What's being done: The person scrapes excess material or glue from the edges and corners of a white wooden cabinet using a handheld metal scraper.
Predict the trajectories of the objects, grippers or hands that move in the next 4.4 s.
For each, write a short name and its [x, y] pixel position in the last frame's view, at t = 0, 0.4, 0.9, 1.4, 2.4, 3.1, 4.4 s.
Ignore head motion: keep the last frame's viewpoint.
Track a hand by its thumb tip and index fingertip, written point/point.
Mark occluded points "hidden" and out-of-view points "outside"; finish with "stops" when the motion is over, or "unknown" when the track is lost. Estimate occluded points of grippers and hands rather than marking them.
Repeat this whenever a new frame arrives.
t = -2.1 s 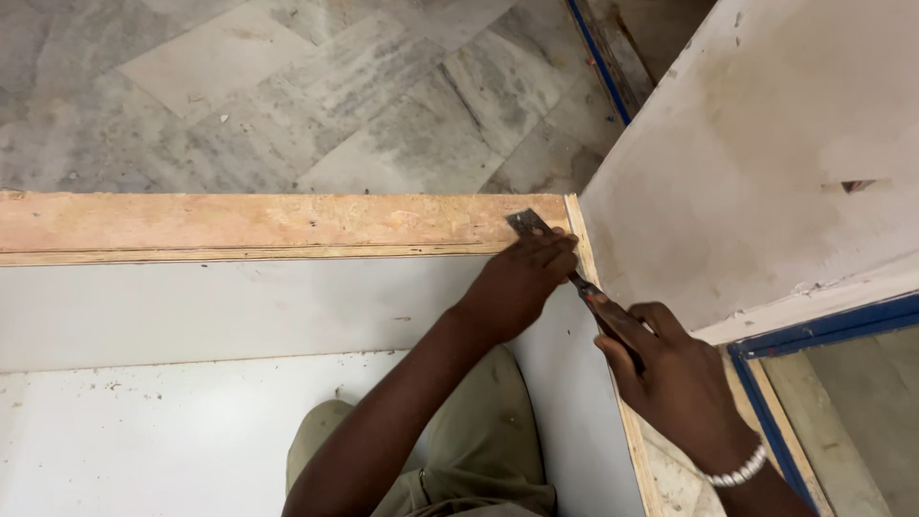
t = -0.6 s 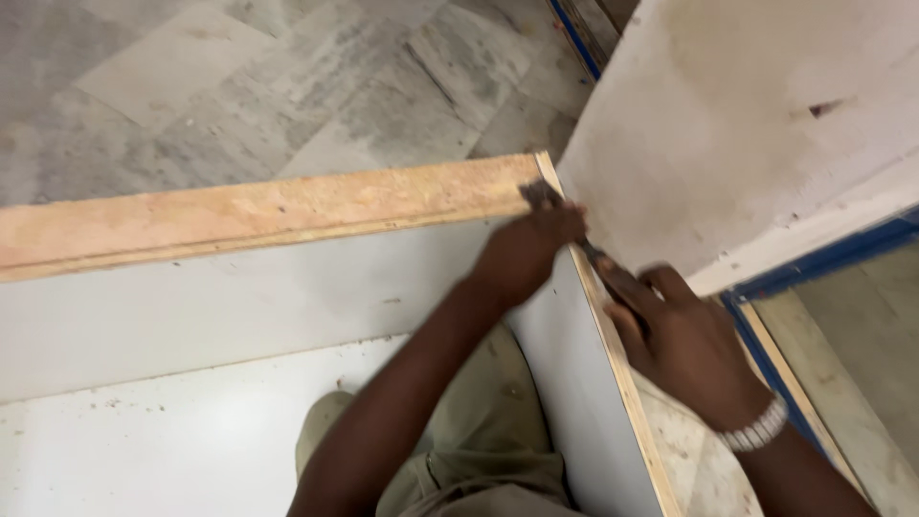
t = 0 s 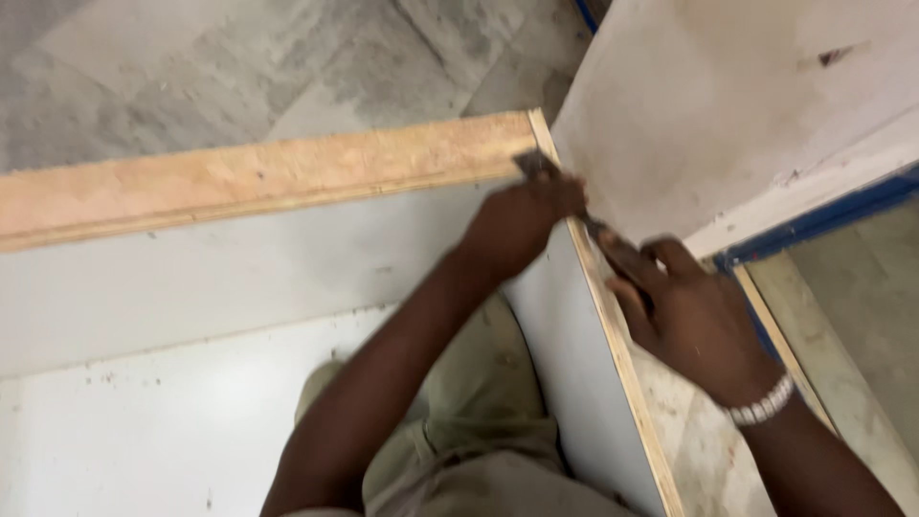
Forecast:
metal chisel scraper with black handle: [586, 221] [577, 229] [583, 231] [578, 236] [550, 217] [561, 240] [565, 202]
left hand: [549, 215]/[573, 205] [558, 212]/[579, 202] [545, 227]/[577, 210] [548, 236]/[568, 215] [529, 219]/[539, 204] [537, 243]/[551, 218] [540, 198]/[559, 180]
right hand: [615, 286]/[610, 238] [594, 282]/[589, 235] [606, 294]/[598, 243] [606, 300]/[600, 250] [575, 277]/[564, 228] [590, 291]/[588, 257] [589, 257]/[586, 223]

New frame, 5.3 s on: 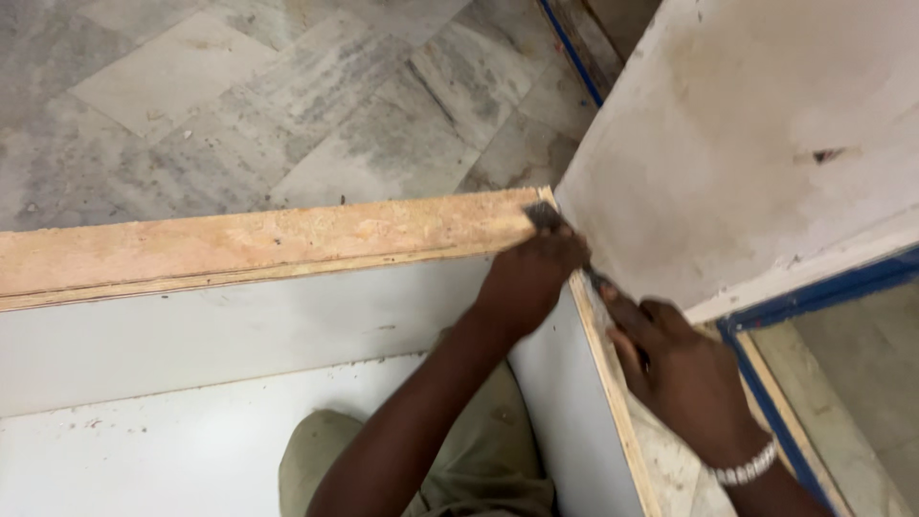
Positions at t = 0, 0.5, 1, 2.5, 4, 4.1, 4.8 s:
metal chisel scraper with black handle: [592, 274] [570, 271] [575, 255] [541, 260] [551, 303] [544, 294] [529, 275]
left hand: [561, 269]/[580, 253] [546, 257]/[564, 252] [556, 247]/[565, 240] [514, 261]/[532, 240] [527, 293]/[537, 280] [517, 284]/[526, 276] [506, 264]/[511, 263]
right hand: [617, 338]/[610, 291] [595, 329]/[583, 286] [596, 312]/[588, 272] [568, 319]/[555, 277] [587, 364]/[564, 314] [574, 355]/[555, 307] [557, 331]/[547, 293]

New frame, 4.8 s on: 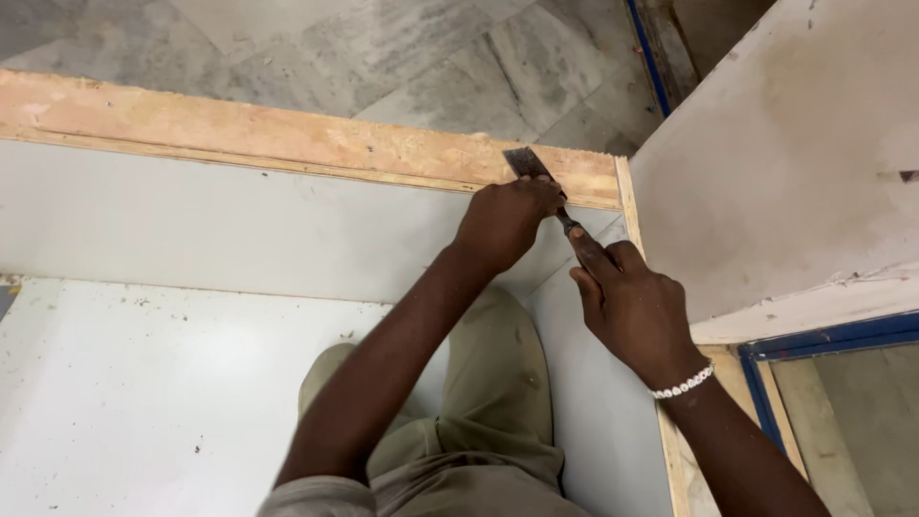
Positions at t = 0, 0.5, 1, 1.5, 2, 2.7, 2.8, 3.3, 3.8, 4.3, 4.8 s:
metal chisel scraper with black handle: [564, 218] [570, 234] [565, 205] [572, 224] [572, 198] [551, 246] [541, 224] [553, 238] [552, 250] [550, 229] [546, 234]
left hand: [544, 207]/[549, 209] [547, 222]/[561, 215] [544, 195]/[554, 194] [549, 211]/[566, 208] [550, 189]/[561, 185] [522, 239]/[544, 226] [519, 223]/[532, 211] [522, 235]/[541, 223] [517, 238]/[542, 232] [528, 219]/[539, 212] [515, 222]/[536, 216]
right hand: [579, 275]/[578, 235] [583, 297]/[577, 248] [578, 268]/[574, 218] [584, 289]/[576, 232] [585, 260]/[582, 213] [575, 307]/[564, 260] [570, 283]/[563, 242] [578, 306]/[573, 263] [571, 315]/[566, 263] [573, 302]/[565, 248] [564, 293]/[558, 245]

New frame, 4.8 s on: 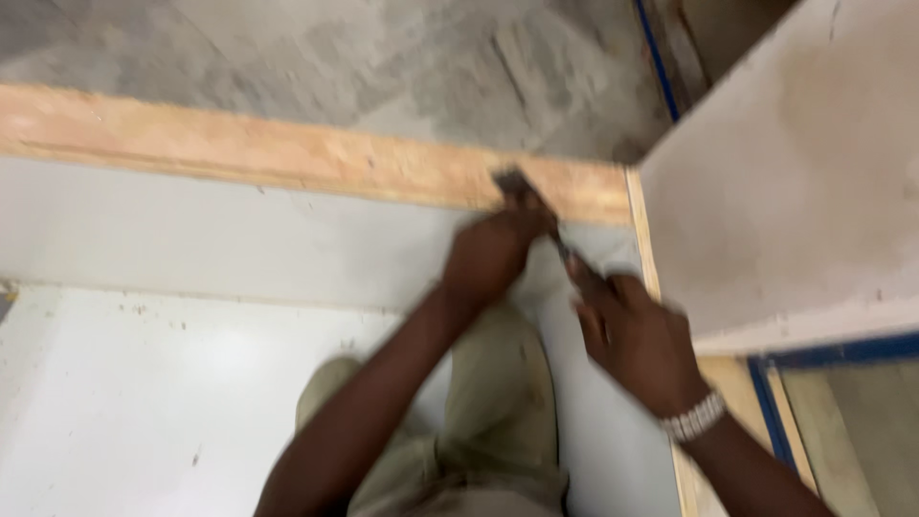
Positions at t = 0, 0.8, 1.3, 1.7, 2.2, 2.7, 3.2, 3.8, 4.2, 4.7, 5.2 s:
metal chisel scraper with black handle: [560, 246] [559, 242] [561, 232] [561, 212] [559, 249] [560, 249] [538, 190] [555, 253] [552, 227] [560, 238] [554, 230]
left hand: [528, 232]/[549, 225] [536, 232]/[552, 227] [536, 222]/[554, 219] [530, 205]/[538, 204] [526, 242]/[544, 232] [539, 230]/[547, 218] [514, 179]/[531, 171] [521, 249]/[540, 233] [529, 225]/[544, 204] [535, 231]/[548, 216] [544, 236]/[546, 201]
right hand: [578, 306]/[573, 258] [579, 316]/[574, 266] [583, 297]/[572, 243] [580, 272]/[575, 230] [580, 320]/[571, 271] [585, 317]/[570, 264] [556, 247]/[549, 201] [585, 324]/[571, 272] [574, 298]/[564, 242] [575, 311]/[577, 258] [561, 299]/[559, 244]

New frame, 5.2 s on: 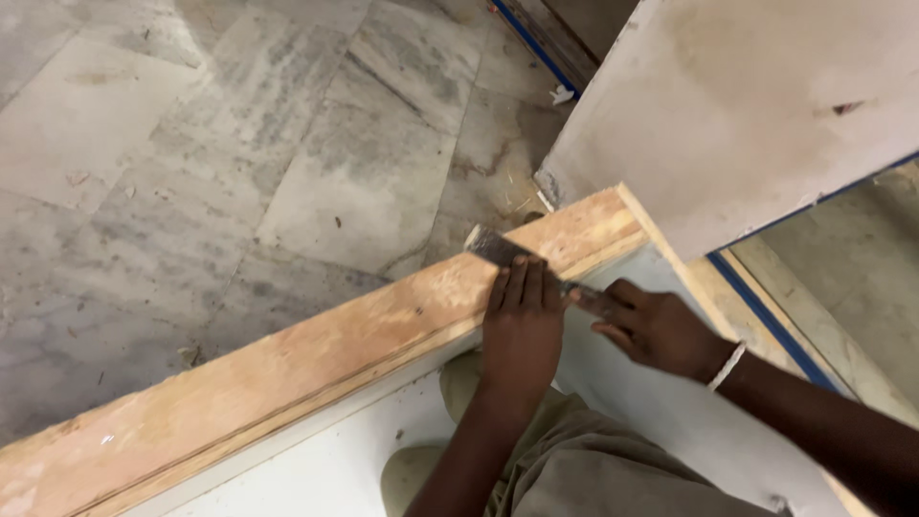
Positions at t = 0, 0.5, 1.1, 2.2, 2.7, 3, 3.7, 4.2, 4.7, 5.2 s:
metal chisel scraper with black handle: [561, 286] [631, 252] [619, 239] [646, 186] [643, 203] [628, 213] [584, 249] [555, 275] [537, 287] [535, 287]
left hand: [560, 298]/[543, 268] [654, 306]/[619, 249] [647, 281]/[607, 236] [645, 244]/[614, 197] [659, 257]/[629, 202] [645, 264]/[614, 207] [616, 301]/[570, 253] [587, 317]/[531, 269] [574, 326]/[510, 276] [560, 328]/[507, 277]
right hand: [596, 335]/[570, 294] [683, 308]/[652, 258] [663, 275]/[635, 238] [685, 191]/[682, 167] [666, 214]/[661, 188] [652, 221]/[647, 197] [630, 258]/[612, 233] [609, 293]/[578, 267] [607, 306]/[566, 287] [594, 304]/[559, 285]

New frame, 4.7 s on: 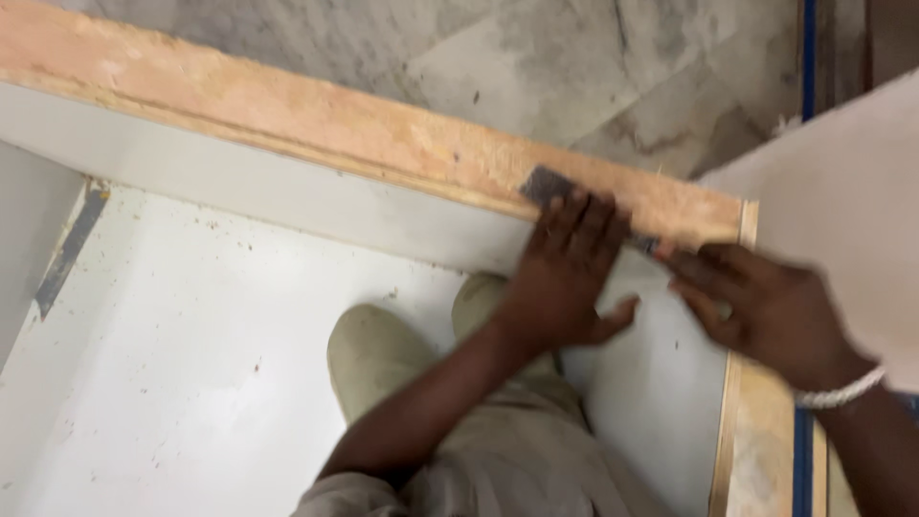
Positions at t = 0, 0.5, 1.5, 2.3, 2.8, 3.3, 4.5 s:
metal chisel scraper with black handle: [633, 238] [631, 237] [609, 240] [622, 231] [626, 225] [639, 207] [614, 234]
left hand: [635, 300]/[619, 206] [618, 292]/[614, 207] [611, 291]/[601, 201] [618, 283]/[617, 192] [619, 271]/[618, 183] [628, 260]/[628, 168] [602, 284]/[598, 191]
right hand: [681, 308]/[660, 259] [672, 296]/[659, 250] [620, 311]/[618, 258] [638, 306]/[633, 250] [648, 280]/[645, 226] [656, 276]/[652, 224] [640, 304]/[635, 248]

